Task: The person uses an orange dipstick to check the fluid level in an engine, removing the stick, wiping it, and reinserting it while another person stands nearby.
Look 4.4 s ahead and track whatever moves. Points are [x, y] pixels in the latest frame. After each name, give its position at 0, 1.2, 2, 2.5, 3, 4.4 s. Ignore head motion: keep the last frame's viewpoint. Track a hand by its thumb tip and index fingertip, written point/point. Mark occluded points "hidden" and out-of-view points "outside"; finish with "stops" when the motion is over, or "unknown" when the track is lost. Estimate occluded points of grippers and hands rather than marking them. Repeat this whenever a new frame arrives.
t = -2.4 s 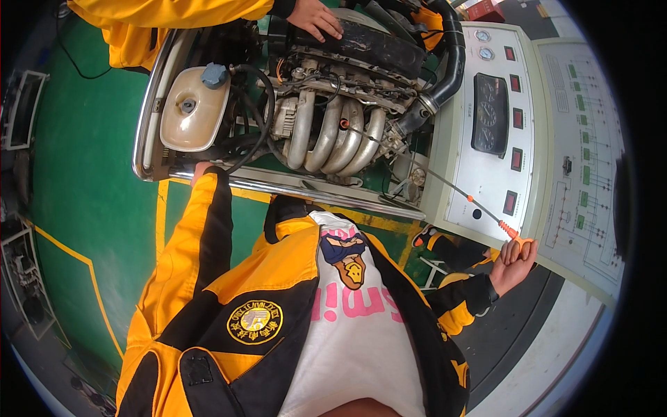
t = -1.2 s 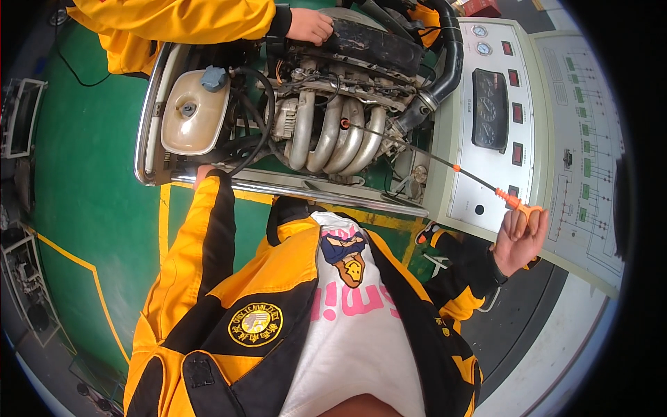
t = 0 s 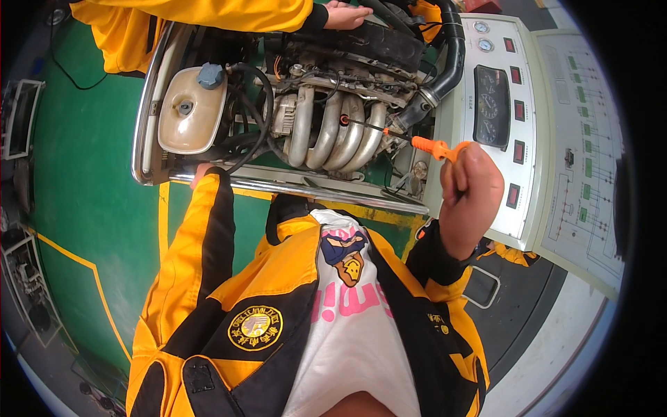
orange-handled oil dipstick: [417, 142] [388, 142] [397, 151] [397, 142] hidden [369, 142]
left hand: [231, 151]/[223, 157] [226, 170]/[216, 170] [212, 170]/[206, 174] [186, 165]/[192, 164] [193, 167]/[195, 165] [200, 162]/[197, 165]
right hand: [473, 144]/[461, 180] [444, 134]/[427, 165] [430, 166]/[422, 176] [409, 147]/[410, 150] unknown

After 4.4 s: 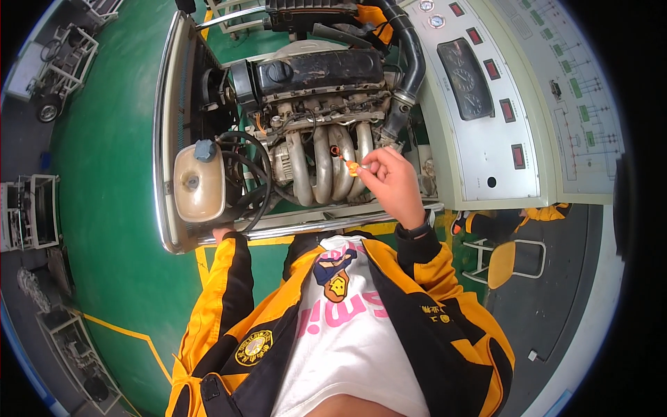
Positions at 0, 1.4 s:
right hand: [365, 170]/[370, 166] [364, 226]/[367, 215]

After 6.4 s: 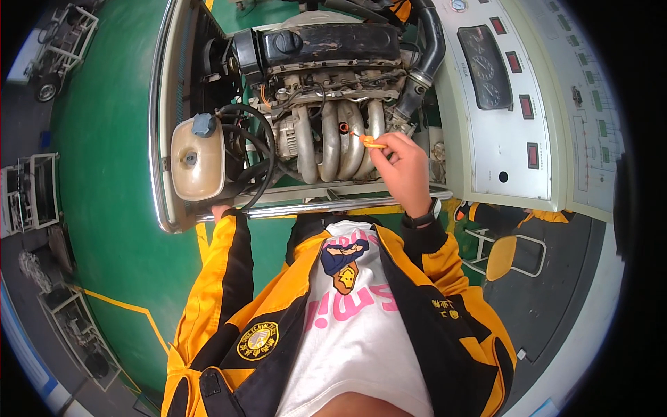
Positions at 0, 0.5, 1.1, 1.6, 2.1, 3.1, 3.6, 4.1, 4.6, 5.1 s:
orange-handled oil dipstick: [366, 140] [359, 132] [362, 140] [358, 137] [358, 133] [354, 132] [348, 131] stops
right hand: [377, 150]/[377, 144] [368, 138]/[369, 134] [367, 148]/[380, 151] [358, 144]/[366, 144] [364, 131]/[370, 140] [359, 132]/[361, 138] [352, 136]/[356, 141] [353, 128]/[356, 135] [355, 125]/[360, 133] [352, 125]/[372, 130]

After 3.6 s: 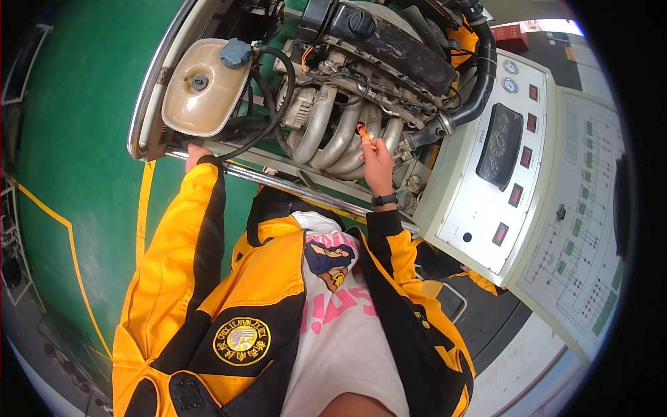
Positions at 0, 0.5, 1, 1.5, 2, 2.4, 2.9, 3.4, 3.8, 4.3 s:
orange-handled oil dipstick: [365, 134] [365, 133] [366, 133] [367, 132] [371, 133] [368, 133] [369, 131] [368, 136] [376, 122] [372, 127]
right hand: [366, 142]/[365, 147] [371, 135]/[368, 141] [374, 133]/[373, 142] [373, 132]/[387, 146] [372, 133]/[381, 143] [374, 130]/[376, 143] [373, 133]/[373, 145] [369, 134]/[379, 145] [374, 120]/[383, 130] [358, 127]/[361, 135]

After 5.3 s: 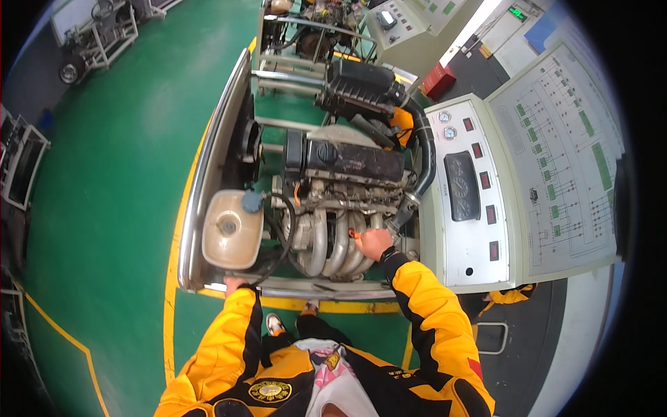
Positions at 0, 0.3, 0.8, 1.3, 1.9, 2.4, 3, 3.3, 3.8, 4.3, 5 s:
orange-handled oil dipstick: [355, 236] [354, 233] [355, 233] [355, 235] [367, 238] [385, 237] [418, 232] [423, 234] [430, 240] [433, 238] [452, 241]
left hand: [232, 279]/[237, 284] [230, 274]/[236, 283] [229, 274]/[235, 285] [222, 278]/[225, 289] [220, 281]/[230, 294] [220, 283]/[227, 295] [219, 279]/[226, 291] [220, 278]/[228, 291] [219, 279]/[224, 290] [224, 275]/[223, 288] [223, 279]/[222, 282]
right hand: [357, 239]/[367, 243] [358, 236]/[366, 244] [356, 232]/[365, 239] [355, 238]/[362, 240] [372, 239]/[388, 248] [399, 233]/[410, 248] [444, 220]/[453, 240] [455, 224]/[463, 243] [477, 234]/[480, 251] [511, 233]/[501, 247] [528, 242]/[517, 254]

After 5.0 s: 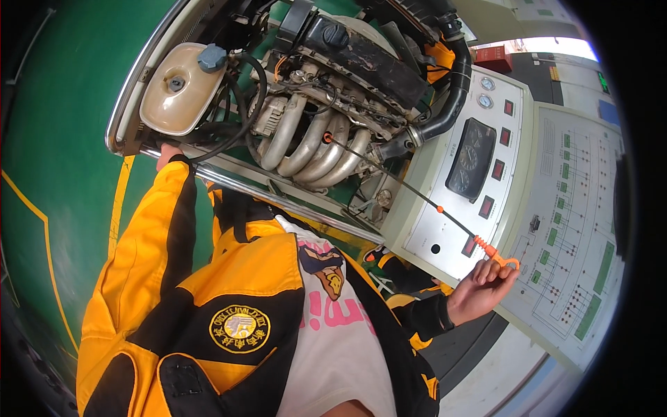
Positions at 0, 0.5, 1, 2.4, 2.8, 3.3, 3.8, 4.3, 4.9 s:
orange-handled oil dipstick: [440, 210] [449, 229] [451, 230] [453, 222] [455, 228] [437, 239] [430, 243] [424, 226] [447, 240]
right hand: [518, 274]/[501, 277] [515, 291]/[501, 293] [516, 290]/[503, 293] [525, 295]/[512, 289] [512, 285]/[504, 281] [477, 281]/[470, 284] [468, 283]/[459, 287] [471, 271]/[461, 277] [498, 294]/[487, 298]

